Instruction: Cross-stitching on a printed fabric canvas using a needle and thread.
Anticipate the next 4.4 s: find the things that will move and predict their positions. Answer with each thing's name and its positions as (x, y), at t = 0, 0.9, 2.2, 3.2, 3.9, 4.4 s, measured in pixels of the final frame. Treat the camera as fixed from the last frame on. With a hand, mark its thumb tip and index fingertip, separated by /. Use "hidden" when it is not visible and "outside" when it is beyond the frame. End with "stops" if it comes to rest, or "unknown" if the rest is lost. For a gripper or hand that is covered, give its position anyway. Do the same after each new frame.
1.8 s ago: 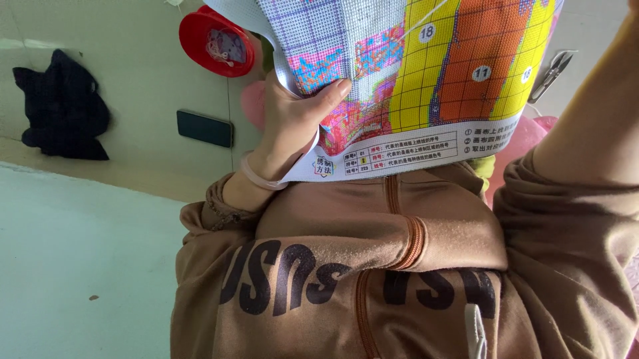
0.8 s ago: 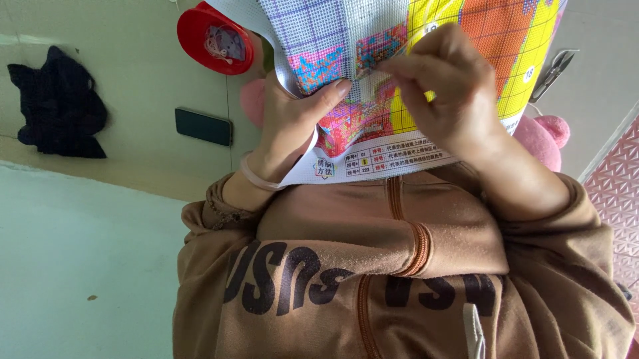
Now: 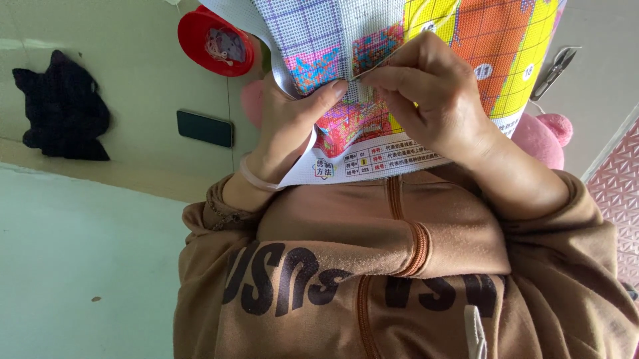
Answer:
left hand: (343, 80)/(316, 43) (345, 81)/(321, 47) (346, 82)/(316, 46) (353, 87)/(340, 70) (352, 84)/(340, 57) (349, 77)/(320, 57)
right hand: (382, 81)/(365, 75) (383, 85)/(366, 76) (387, 62)/(369, 75) (382, 66)/(374, 78) (376, 76)/(380, 74) (354, 115)/(342, 110)

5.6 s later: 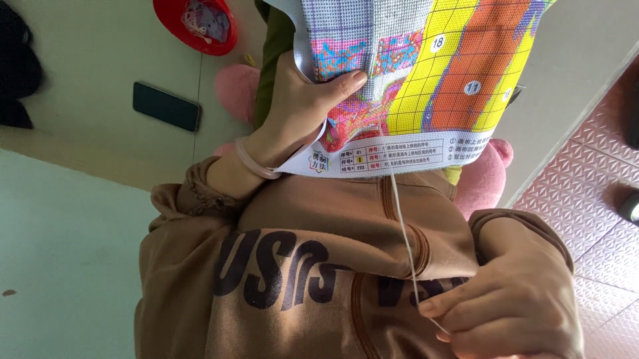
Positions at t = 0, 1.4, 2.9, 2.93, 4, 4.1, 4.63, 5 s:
needle with white thread: (429, 317) (378, 80) (374, 80) (374, 80) (369, 100) (395, 119) (446, 313) (413, 287)
left hand: (363, 71)/(353, 52) (353, 78)/(340, 49) (359, 79)/(349, 50) (359, 79)/(350, 53) (358, 81)/(349, 53) (356, 80)/(348, 47) (363, 75)/(351, 41) (361, 74)/(347, 37)
right hand: (504, 341)/(480, 340) (401, 81)/(386, 79) (392, 66)/(383, 77) (393, 66)/(384, 78) (374, 105)/(375, 102) (416, 135)/(404, 132) (533, 338)/(476, 316) (509, 324)/(475, 322)

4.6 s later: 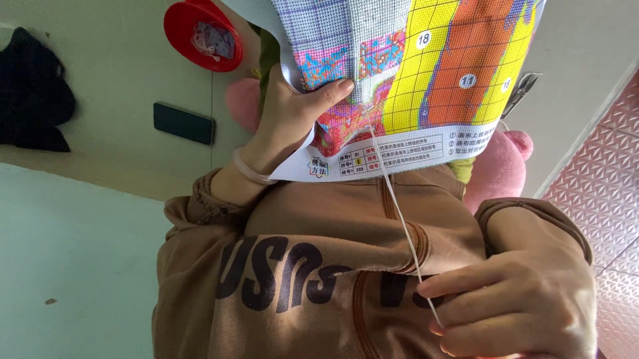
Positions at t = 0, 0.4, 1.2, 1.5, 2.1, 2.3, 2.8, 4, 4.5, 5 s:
needle with white thread: (435, 314) (405, 289) (359, 87) (358, 87) (348, 116) (346, 116) (347, 114) (370, 79) (413, 47) (454, 16)
left hand: (350, 81)/(336, 49) (348, 80)/(331, 45) (349, 89)/(337, 57) (349, 88)/(340, 56) (348, 77)/(340, 58) (349, 77)/(341, 51) (348, 79)/(338, 52) (345, 85)/(335, 62) (346, 93)/(309, 47) (304, 71)/(343, 83)
right hand: (520, 339)/(468, 317) (500, 326)/(470, 324) (383, 94)/(368, 85) (382, 95)/(368, 87) (354, 115)/(365, 108) (350, 112)/(361, 109) (350, 109)/(362, 109) (378, 47)/(386, 51) unknown

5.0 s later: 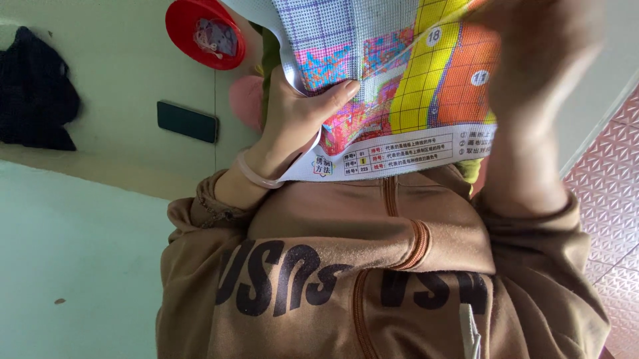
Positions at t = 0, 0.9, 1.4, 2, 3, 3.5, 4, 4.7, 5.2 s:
needle with white thread: (461, 12) (365, 81) (378, 81) (395, 80) (368, 76) (366, 75) (367, 77) stops
left hand: (308, 69)/(347, 81) (357, 81)/(322, 36) (356, 79)/(315, 38) (358, 79)/(339, 65) (357, 78)/(344, 55) (357, 79)/(344, 64) (355, 80)/(348, 61) (352, 82)/(342, 57) (356, 82)/(352, 63)
right hand: (512, 7)/(467, 20) (395, 88)/(376, 79) (615, 34)/(601, 31) (418, 61)/(410, 68) (395, 84)/(376, 73) (391, 86)/(374, 73) (386, 79)/(378, 71) (387, 86)/(372, 75) (383, 75)/(378, 74)

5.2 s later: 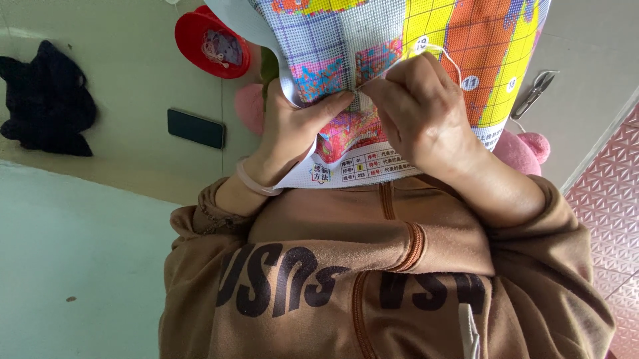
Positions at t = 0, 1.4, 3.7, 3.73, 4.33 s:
left hand: (350, 91)/(346, 73) (353, 92)/(339, 73) (355, 96)/(343, 93) (353, 95)/(342, 96) (351, 87)/(346, 74)
right hand: (376, 84)/(371, 83) (379, 77)/(373, 85) outside/(589, 85) outside/(589, 85) (388, 85)/(374, 80)

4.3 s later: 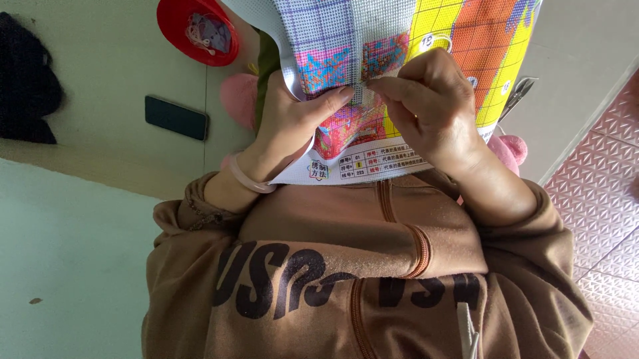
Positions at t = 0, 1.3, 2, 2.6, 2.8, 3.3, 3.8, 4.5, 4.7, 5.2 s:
printed cross-stitch canvas: (404, 85) (405, 86) (404, 87) (407, 83) (411, 87) (407, 88) (405, 88) (399, 73) (390, 70) (395, 56)
needle with white thread: (363, 84) (371, 90) (356, 95) (365, 98) (368, 98) (375, 100) (364, 89) (352, 70) (346, 75) (337, 143)
left hand: (351, 86)/(346, 73) (358, 88)/(348, 75) (364, 90)/(355, 76) (358, 89)/(347, 69) (358, 91)/(343, 62) (355, 89)/(334, 59) (355, 91)/(347, 65) (340, 81)/(324, 49) (322, 86)/(286, 16) (285, 85)/(268, 41)
right hand: (388, 86)/(374, 80) (382, 77)/(378, 85) (373, 86)/(382, 82) (609, 217)/(636, 204) unknown

